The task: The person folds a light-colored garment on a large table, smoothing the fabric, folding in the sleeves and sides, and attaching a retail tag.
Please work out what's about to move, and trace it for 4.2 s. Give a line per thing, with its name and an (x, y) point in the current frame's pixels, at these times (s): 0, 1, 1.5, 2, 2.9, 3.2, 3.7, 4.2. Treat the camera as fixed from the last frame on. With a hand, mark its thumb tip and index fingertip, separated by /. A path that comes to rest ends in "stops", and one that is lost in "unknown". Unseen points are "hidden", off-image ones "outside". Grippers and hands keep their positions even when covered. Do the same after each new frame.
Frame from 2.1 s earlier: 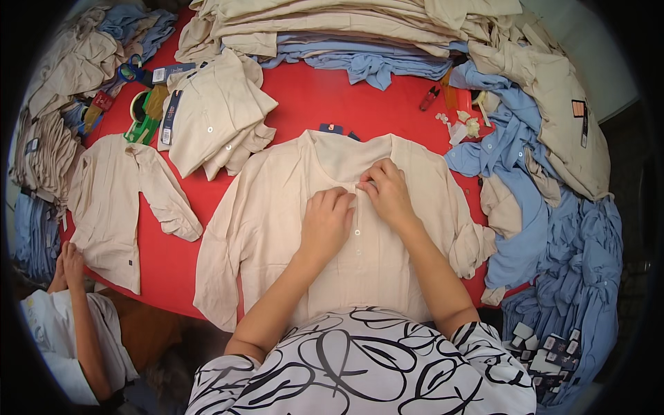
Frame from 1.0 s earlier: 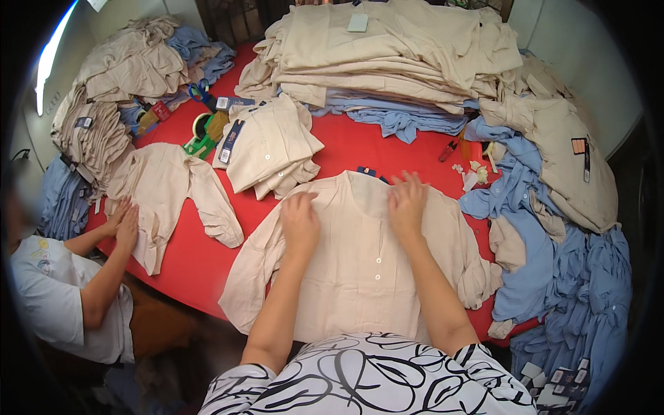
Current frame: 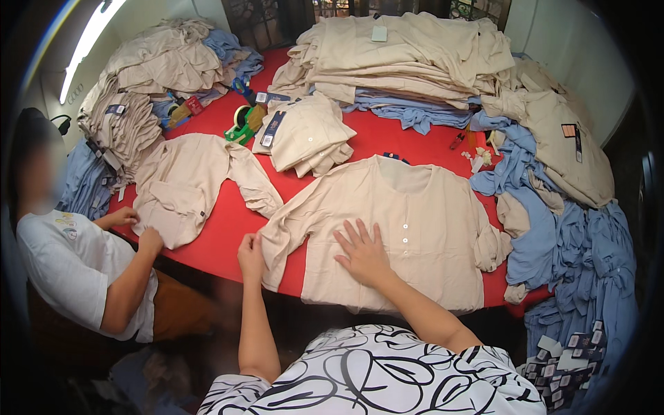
beige button-front blouse: (392, 239) (397, 243) (396, 241) (405, 238) (408, 241) (406, 240) (403, 241) (401, 237)
left hand: (261, 236)/(261, 239) (375, 237)/(375, 223) (353, 237)/(355, 219) (415, 266)/(417, 260) (383, 234)/(377, 225) (371, 255)/(375, 236) (378, 259)/(379, 229) (369, 238)/(372, 239)
right hand: (337, 258)/(337, 232) (409, 256)/(421, 245) (437, 245)/(436, 241) (435, 258)/(430, 247) (393, 250)/(397, 242) (424, 227)/(429, 212) (429, 229)/(423, 218) (424, 220)/(420, 228)

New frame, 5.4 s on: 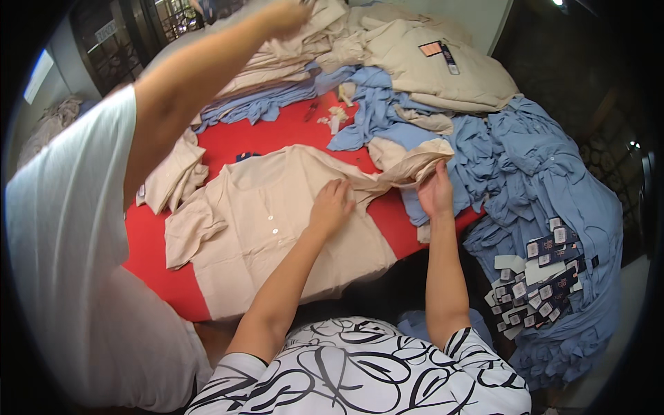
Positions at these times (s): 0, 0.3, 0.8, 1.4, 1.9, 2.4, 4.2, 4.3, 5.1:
beige button-front blouse: (290, 228) (298, 230) (298, 230) (294, 228) (283, 232) (284, 228) (256, 220) (266, 224) (260, 234)
right hand: (442, 163)/(434, 154) (471, 137)/(474, 152) (467, 131)/(463, 132) (396, 147)/(386, 131) (358, 228)/(362, 213) (339, 171)/(343, 154) (344, 149)/(348, 124) (326, 235)/(328, 210) (376, 253)/(378, 222)

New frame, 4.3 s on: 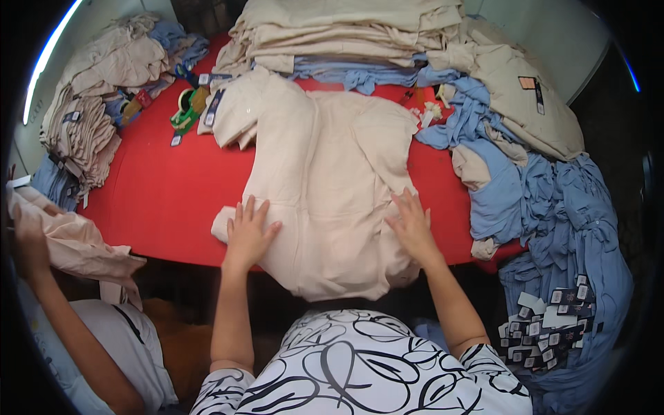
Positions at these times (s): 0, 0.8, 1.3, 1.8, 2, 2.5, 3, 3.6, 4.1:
beige button-front blouse: (332, 192) (315, 202) (311, 205) (335, 176) (337, 175) (330, 178) (329, 182) (300, 84) outside
left hand: (271, 220)/(260, 199) (226, 238)/(211, 217) (192, 244)/(194, 240) (225, 180)/(214, 178) (244, 223)/(235, 226) (236, 226)/(232, 227) (239, 221)/(240, 221) (149, 62)/(155, 56) outside
right hand: (388, 219)/(395, 196) (425, 250)/(436, 221) (458, 253)/(457, 250) (431, 186)/(430, 182) (445, 205)/(446, 205) (434, 202)/(439, 204) (427, 201)/(423, 203) (507, 77)/(494, 71) outside

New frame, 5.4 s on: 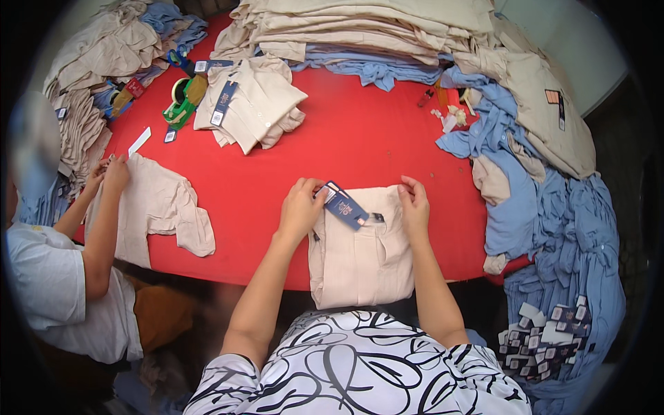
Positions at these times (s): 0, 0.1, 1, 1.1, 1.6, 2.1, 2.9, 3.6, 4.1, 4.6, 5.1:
beige button-front blouse: (361, 247) (359, 248) (350, 336) (371, 323) (356, 339) (353, 222) (351, 210) (355, 203) (355, 207) (359, 220) (357, 220)
left hand: (325, 193)/(319, 184) (331, 206)/(321, 197) (299, 328)/(285, 320) (322, 354)/(323, 327) (249, 351)/(233, 349) (317, 188)/(305, 163) (347, 164)/(345, 153) (370, 198)/(354, 160) (366, 198)/(359, 161) (365, 225)/(361, 189) (366, 183)/(354, 155)
right hand: (399, 190)/(402, 180) (396, 214)/(399, 202) (388, 336)/(386, 330) (422, 313)/(420, 309) (469, 312)/(464, 309) (390, 183)/(398, 163) (373, 163)/(374, 157) (364, 149)/(367, 149) (365, 171)/(363, 156) (364, 197)/(367, 176) (372, 165)/(381, 140)

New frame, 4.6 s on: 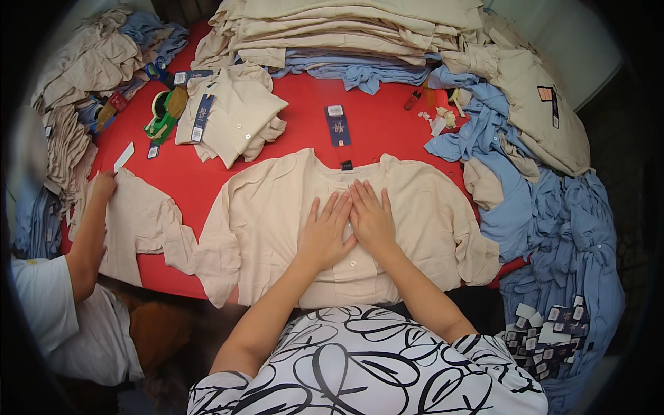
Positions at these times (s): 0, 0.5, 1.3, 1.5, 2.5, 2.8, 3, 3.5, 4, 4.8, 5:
beige button-front blouse: (348, 230) (346, 229) (335, 227) (337, 231) (366, 232) (368, 234) (366, 232) (367, 230) (368, 230) (362, 231) (362, 231)
left hand: (354, 235)/(348, 198) (354, 192)/(339, 163) (205, 258)/(189, 255) (183, 261)/(182, 262) (312, 226)/(307, 206) (357, 231)/(357, 222) (354, 233)/(354, 221) (358, 237)/(361, 213) (333, 222)/(332, 207) (302, 213)/(295, 209) (232, 180)/(225, 185)
right hand: (352, 206)/(354, 184) (359, 172)/(368, 145) (281, 216)/(278, 185) (280, 264)/(270, 236) (424, 247)/(419, 240) (391, 233)/(389, 228) (383, 231)/(384, 227) (391, 227)/(392, 223) (389, 229)/(388, 223) (375, 194)/(370, 189) (418, 201)/(415, 194)

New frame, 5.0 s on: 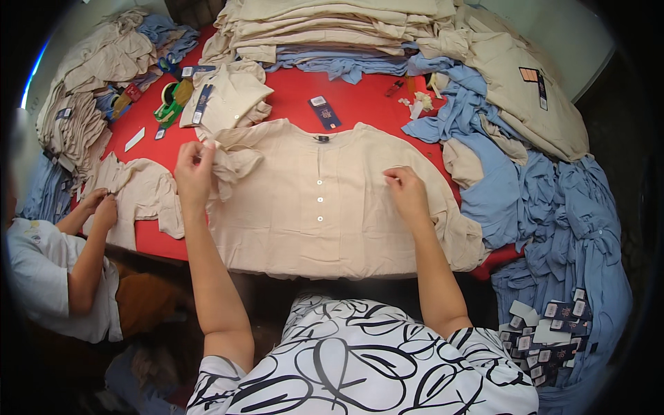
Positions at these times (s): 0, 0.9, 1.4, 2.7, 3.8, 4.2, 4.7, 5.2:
beige button-front blouse: (330, 202) (335, 204) (318, 203) (314, 201) (309, 199) (307, 193) (317, 192) (305, 198)
left hand: (216, 147)/(211, 152) (397, 212)/(385, 168) (350, 197)/(340, 180) (376, 200)/(372, 186) (339, 149)/(341, 145) (351, 145)/(356, 146) (332, 159)/(328, 154) (332, 192)/(336, 189)
right hand: (391, 179)/(389, 173) (458, 233)/(464, 224) (387, 177)/(382, 167) (388, 178)/(392, 167) (360, 162)/(363, 151) (351, 175)/(354, 166) (384, 161)/(388, 160) (380, 167)/(380, 170)

